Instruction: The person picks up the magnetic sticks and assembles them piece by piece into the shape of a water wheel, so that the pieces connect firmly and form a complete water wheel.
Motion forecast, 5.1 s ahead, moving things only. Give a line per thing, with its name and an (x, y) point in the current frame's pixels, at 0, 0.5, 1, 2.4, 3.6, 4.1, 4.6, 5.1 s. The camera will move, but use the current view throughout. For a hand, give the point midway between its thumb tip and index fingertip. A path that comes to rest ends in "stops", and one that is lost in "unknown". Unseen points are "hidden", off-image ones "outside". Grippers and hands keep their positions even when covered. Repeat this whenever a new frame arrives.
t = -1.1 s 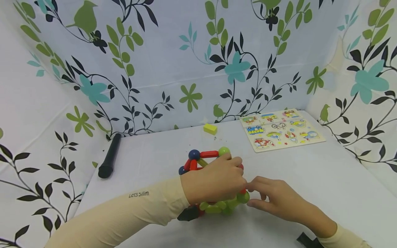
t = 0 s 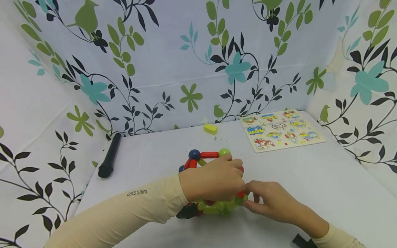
colorful magnetic stick and ball water wheel: (213, 182) (212, 182) (212, 182) (211, 182) (209, 182) (208, 182) (209, 181) (209, 159)
left hand: (232, 193) (229, 193) (229, 193) (231, 191) (180, 182) (175, 186) (177, 185) (181, 166)
right hand: (237, 199) (236, 199) (236, 199) (235, 199) (234, 195) (234, 183) (233, 179) (230, 154)

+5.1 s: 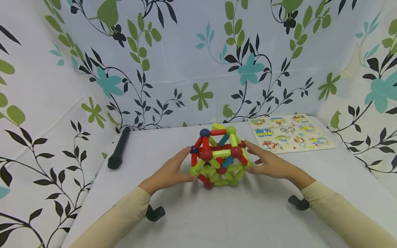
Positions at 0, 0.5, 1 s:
colorful magnetic stick and ball water wheel: (219, 157) (218, 146) (217, 145)
left hand: (191, 162) (191, 152) (192, 150)
right hand: (240, 154) (237, 143) (237, 141)

